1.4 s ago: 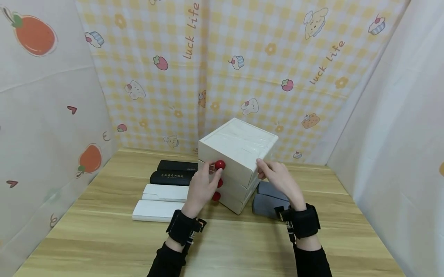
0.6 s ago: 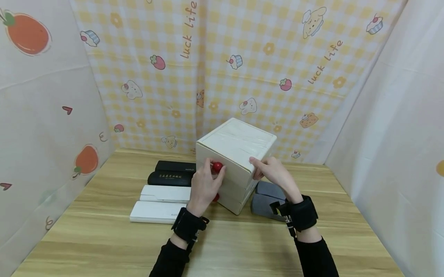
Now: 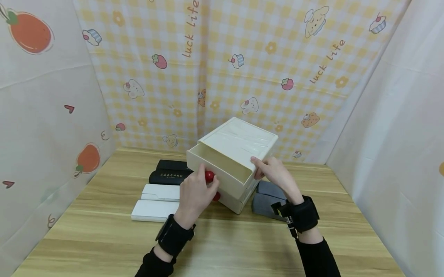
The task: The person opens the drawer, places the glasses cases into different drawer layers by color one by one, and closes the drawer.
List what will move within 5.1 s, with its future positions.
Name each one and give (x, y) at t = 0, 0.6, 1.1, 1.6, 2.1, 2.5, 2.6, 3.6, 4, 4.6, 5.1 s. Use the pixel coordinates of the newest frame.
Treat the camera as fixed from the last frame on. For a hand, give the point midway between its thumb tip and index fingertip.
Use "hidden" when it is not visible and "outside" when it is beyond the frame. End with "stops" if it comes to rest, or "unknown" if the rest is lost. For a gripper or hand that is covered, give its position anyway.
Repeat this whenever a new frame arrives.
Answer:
cream drawer with red knob: (218, 168) (212, 176) (208, 183) (208, 185) stops
white glasses case with small logo: (157, 211) (157, 211) (157, 211) (157, 211) (157, 211) (157, 211) (157, 211) (168, 213) (166, 216) (164, 211) (155, 183)
left hand: (208, 178) (196, 190) (187, 203) (186, 206) (186, 207) (179, 213) (176, 214) (169, 215) (170, 218) (167, 214) (153, 185)

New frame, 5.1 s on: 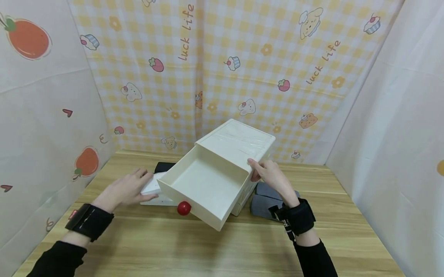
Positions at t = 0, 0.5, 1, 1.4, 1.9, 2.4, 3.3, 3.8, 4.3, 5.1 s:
white glasses case with small logo: (150, 185) (151, 151) (193, 157) (216, 173) (215, 172) stops
left hand: (151, 187) (154, 155) (199, 164) (217, 180) (220, 176) (215, 170) (206, 172) (178, 158) (167, 174) (174, 198)

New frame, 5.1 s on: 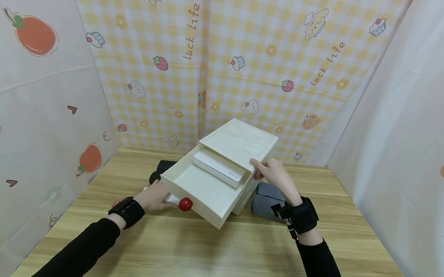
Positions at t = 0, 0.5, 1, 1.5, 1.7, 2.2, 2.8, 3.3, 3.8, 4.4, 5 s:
cream drawer with red knob: (205, 187) (205, 187) (205, 187) (205, 187) (205, 187) (205, 187) (205, 187) (205, 187) (205, 187) (204, 197) (210, 185)
white glasses case with flap: (165, 196) (162, 192) (160, 167) (159, 137) (167, 136) (200, 168) (207, 183) (207, 182) (210, 178) stops
left hand: (176, 196) (176, 192) (161, 167) (162, 137) (172, 136) (204, 173) (210, 191) (207, 187) (192, 184) (187, 205) (198, 190)

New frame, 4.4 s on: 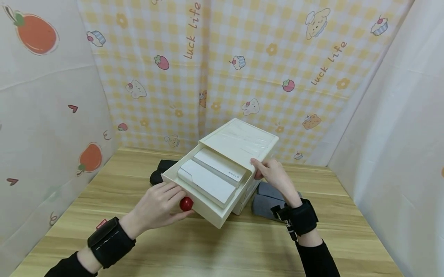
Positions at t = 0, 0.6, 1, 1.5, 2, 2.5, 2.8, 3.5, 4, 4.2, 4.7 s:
cream drawer with red knob: (205, 197) (211, 185) (218, 172) (225, 166) stops
cream drawer with red knob: hidden hidden (227, 187) (227, 187) (227, 187) (227, 187) (225, 184) (224, 184) (217, 184) (215, 187) (208, 196)
left hand: (188, 205) (198, 189) (209, 177) (219, 167) (217, 176) (217, 185) (215, 187) (216, 184) (208, 189) (204, 195) (189, 213)

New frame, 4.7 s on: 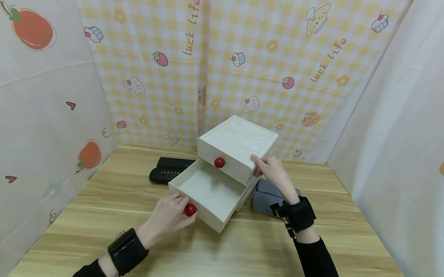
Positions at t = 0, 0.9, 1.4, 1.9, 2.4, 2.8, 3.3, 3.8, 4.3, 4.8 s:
black oval glasses case with gold lettering: (166, 175) (166, 175) (166, 175) (166, 175) (172, 175) (173, 176) (172, 175) (169, 163) (176, 159) (195, 175)
left hand: (189, 211) (187, 220) (174, 222) (166, 186) (177, 177) (176, 176) (174, 177) (173, 166) (183, 163) (202, 181)

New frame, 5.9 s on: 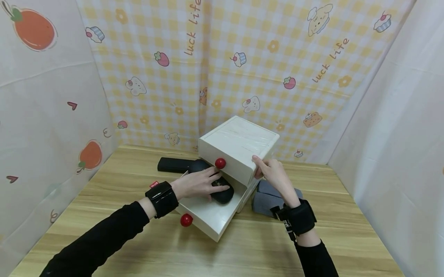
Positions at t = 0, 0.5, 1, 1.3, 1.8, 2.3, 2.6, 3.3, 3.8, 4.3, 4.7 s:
black rectangular glasses case: (176, 165) (176, 165) (176, 165) (176, 165) (176, 165) (176, 165) (177, 164) (180, 167) (178, 165) (177, 158) (183, 155)
left hand: (218, 196) (220, 193) (208, 179) (199, 168) (185, 160) (183, 166) (185, 167) (178, 167) (177, 167) (175, 160) (176, 161)

